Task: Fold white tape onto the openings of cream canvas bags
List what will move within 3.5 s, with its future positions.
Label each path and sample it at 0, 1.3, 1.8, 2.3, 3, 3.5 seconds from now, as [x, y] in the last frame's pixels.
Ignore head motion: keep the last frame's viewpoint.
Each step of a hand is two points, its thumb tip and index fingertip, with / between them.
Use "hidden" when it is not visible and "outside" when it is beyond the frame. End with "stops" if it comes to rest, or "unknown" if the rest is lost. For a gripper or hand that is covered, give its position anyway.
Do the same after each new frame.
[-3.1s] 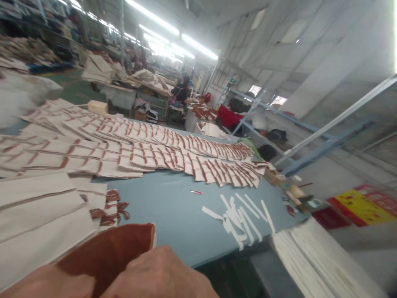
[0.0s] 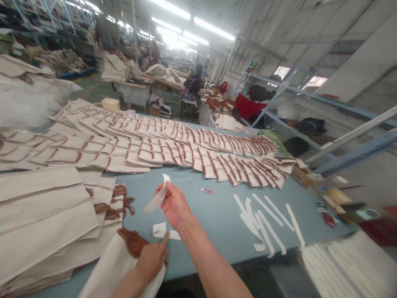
cream canvas bag with brown lining: [124, 265] hidden hidden outside hidden hidden
white tape strip: [158, 196] hidden outside outside outside outside

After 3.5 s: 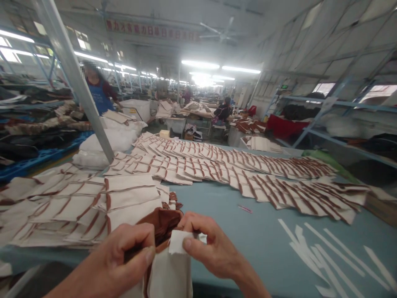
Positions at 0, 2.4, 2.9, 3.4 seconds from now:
cream canvas bag with brown lining: [164, 261] [150, 238] [147, 252] [143, 266]
white tape strip: [181, 243] [171, 258] [163, 273] [155, 287]
right hand: [178, 243]/[192, 248] [177, 251]/[175, 268] unknown

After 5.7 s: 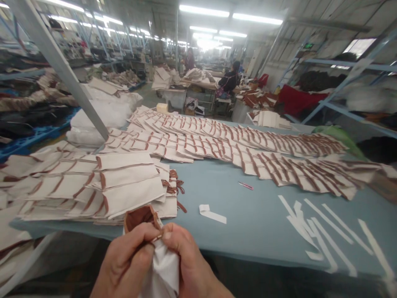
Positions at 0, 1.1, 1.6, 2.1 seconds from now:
cream canvas bag with brown lining: [152, 252] [141, 247] [155, 235] [152, 225]
white tape strip: [163, 265] [131, 266] [144, 253] [148, 238]
left hand: [155, 243]/[164, 256] [146, 240]/[131, 252] [148, 219]/[144, 239] [157, 209]/[142, 223]
right hand: [161, 237]/[165, 244] [150, 236]/[144, 234] [159, 215]/[164, 235] [169, 213]/[166, 222]

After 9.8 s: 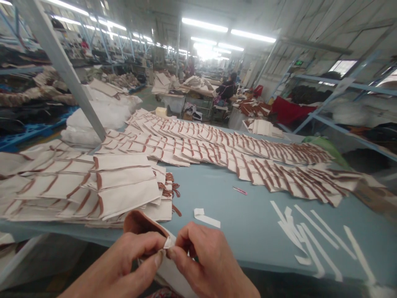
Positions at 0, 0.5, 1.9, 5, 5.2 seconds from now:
cream canvas bag with brown lining: [158, 252] [159, 256] hidden [154, 226] [154, 229]
white tape strip: [168, 243] [172, 246] [139, 236] hidden hidden
white tape strip: [207, 219] [207, 219] [207, 219] [158, 251] [166, 250]
left hand: [163, 253]/[169, 268] [159, 264]/[161, 271] unknown

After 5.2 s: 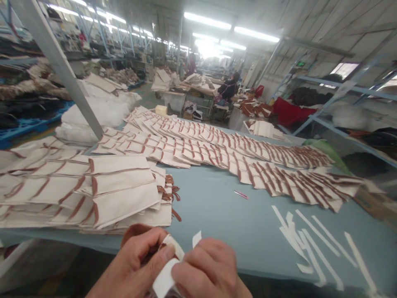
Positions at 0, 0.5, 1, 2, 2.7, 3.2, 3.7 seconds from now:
cream canvas bag with brown lining: [155, 252] [166, 266] [164, 289] outside outside [166, 280] [165, 281]
white tape strip: [169, 275] [201, 288] [175, 271] [175, 279] [172, 270] [179, 283] [180, 284]
left hand: [174, 241]/[166, 267] [166, 241]/[164, 268] [176, 246]/[166, 269] [173, 260]/[159, 293] [177, 280]/[166, 290] [173, 267]/[176, 281] [173, 261]/[170, 273]
right hand: [179, 267]/[176, 279] [190, 284]/[192, 293] [174, 269]/[182, 278] [167, 276]/[184, 284] [164, 270]/[180, 280] [174, 256]/[184, 274] [175, 263]/[182, 270]

